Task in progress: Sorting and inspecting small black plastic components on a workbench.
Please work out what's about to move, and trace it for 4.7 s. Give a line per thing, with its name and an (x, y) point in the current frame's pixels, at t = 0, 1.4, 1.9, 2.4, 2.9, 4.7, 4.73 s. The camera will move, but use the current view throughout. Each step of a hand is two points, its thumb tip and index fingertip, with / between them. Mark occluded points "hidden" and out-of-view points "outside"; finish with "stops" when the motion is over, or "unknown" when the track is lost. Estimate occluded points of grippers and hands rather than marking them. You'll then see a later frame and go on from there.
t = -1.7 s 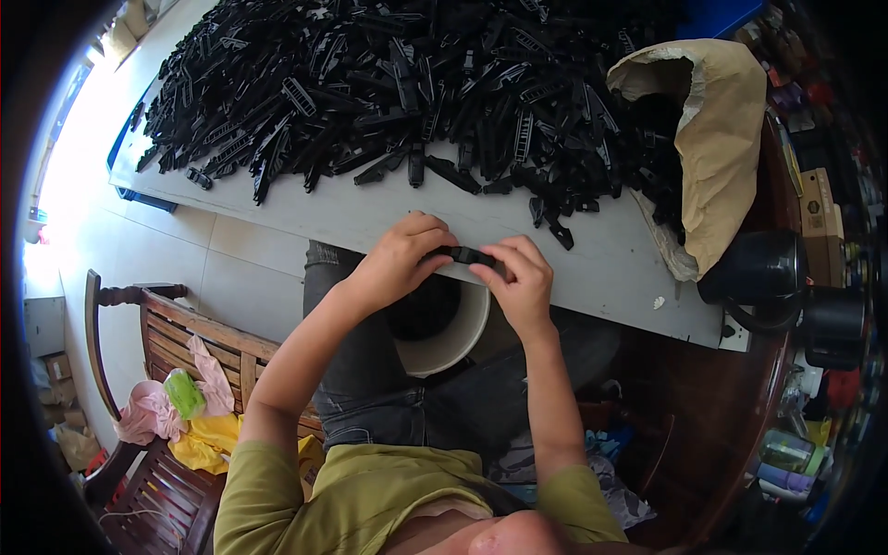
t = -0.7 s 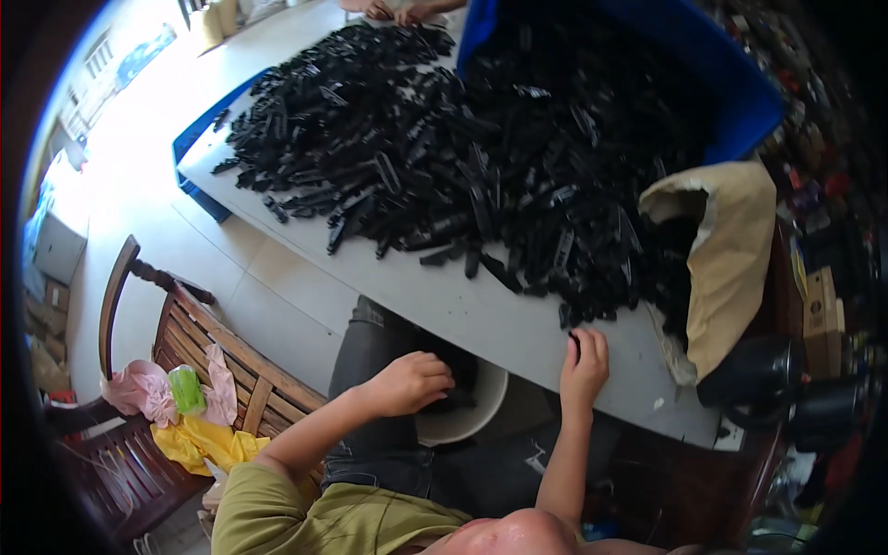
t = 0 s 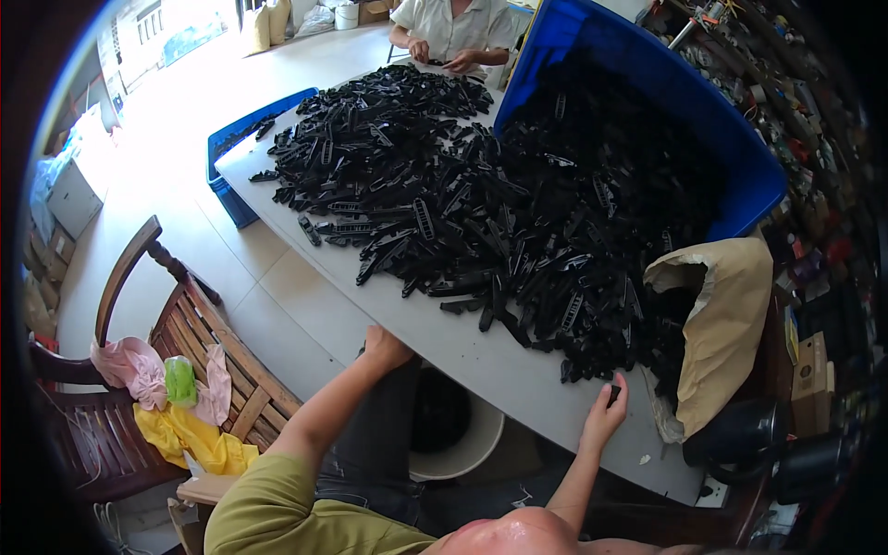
left hand: (418, 343)/(411, 330) (388, 433)/(395, 401) (373, 456)/(381, 426) stops
right hand: (607, 385)/(616, 375) (596, 384)/(610, 372) (594, 385)/(609, 371) (595, 384)/(607, 372) (596, 385)/(605, 372) (599, 382)/(599, 381) (599, 381)/(599, 380)

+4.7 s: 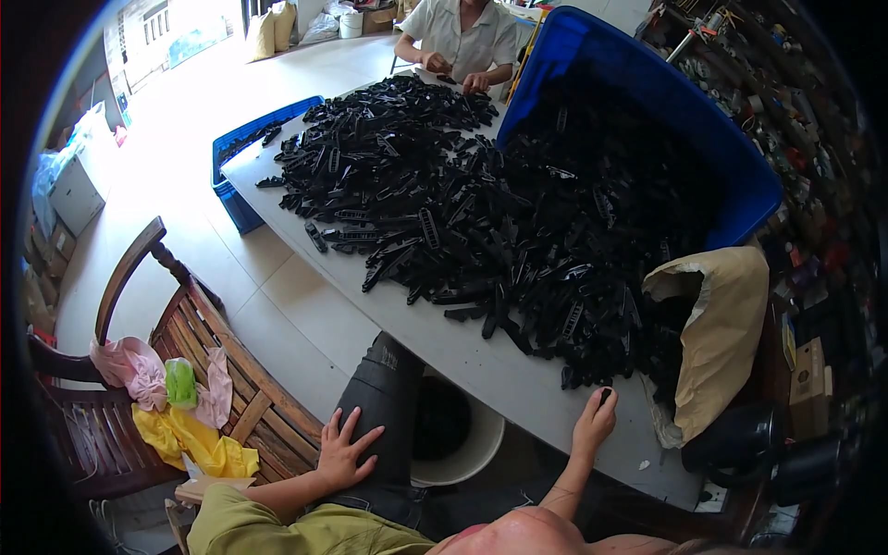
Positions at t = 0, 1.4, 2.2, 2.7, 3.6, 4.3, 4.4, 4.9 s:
long black plastic piece: (490, 323) (480, 332) (499, 400) (481, 430) hidden hidden hidden hidden
small black plastic clip: (605, 397) (596, 401) (518, 419) hidden hidden hidden hidden hidden
long black plastic piece: (518, 336) (518, 336) (518, 336) (518, 336) (517, 382) (513, 384) (509, 393) hidden
small black plastic clip: hidden hidden (576, 379) (579, 380) (558, 400) (519, 399) (518, 407) hidden
right hand: (599, 391)/(600, 389) (587, 392)/(590, 396) (503, 417)/(520, 400) (567, 388)/(581, 375) (554, 403)/(561, 389) (495, 397)/(512, 382) (498, 403)/(509, 388) (592, 386)/(599, 376)

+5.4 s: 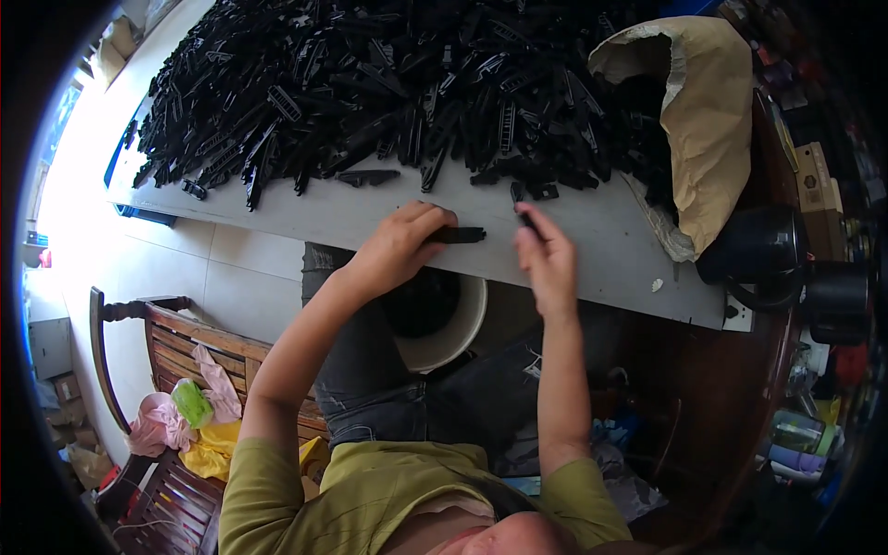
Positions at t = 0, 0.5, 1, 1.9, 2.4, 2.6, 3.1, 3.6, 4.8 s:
small black plastic clip: (527, 221) (484, 248) hidden hidden hidden hidden hidden hidden hidden
long black plastic piece: (369, 178) (369, 178) (369, 178) (474, 253) (476, 249) (475, 248) (469, 254) (471, 259) hidden
small black plastic clip: hidden hidden hidden (550, 225) (541, 241) (538, 233) (502, 252) (497, 268) hidden
bunch of small black plastic clips: hidden hidden (646, 175) (571, 199) (565, 204) stops
small black plastic clip: hidden hidden hidden hidden hidden hidden (538, 224) (538, 224) (543, 244)
left hand: (440, 250)/(446, 228) (446, 250)/(449, 232) (378, 277)/(389, 253) (450, 255)/(457, 235) (458, 239)/(457, 224) (455, 244)/(458, 217) (451, 266)/(460, 245) (451, 270)/(458, 251) (394, 206)/(415, 182)
right hand: (516, 232)/(513, 216) (467, 254)/(472, 230) (633, 182)/(660, 162) (540, 221)/(562, 192) (546, 248)/(554, 231) (534, 242)/(541, 224) (496, 262)/(504, 237) (480, 271)/(481, 245) (525, 243)/(540, 235)

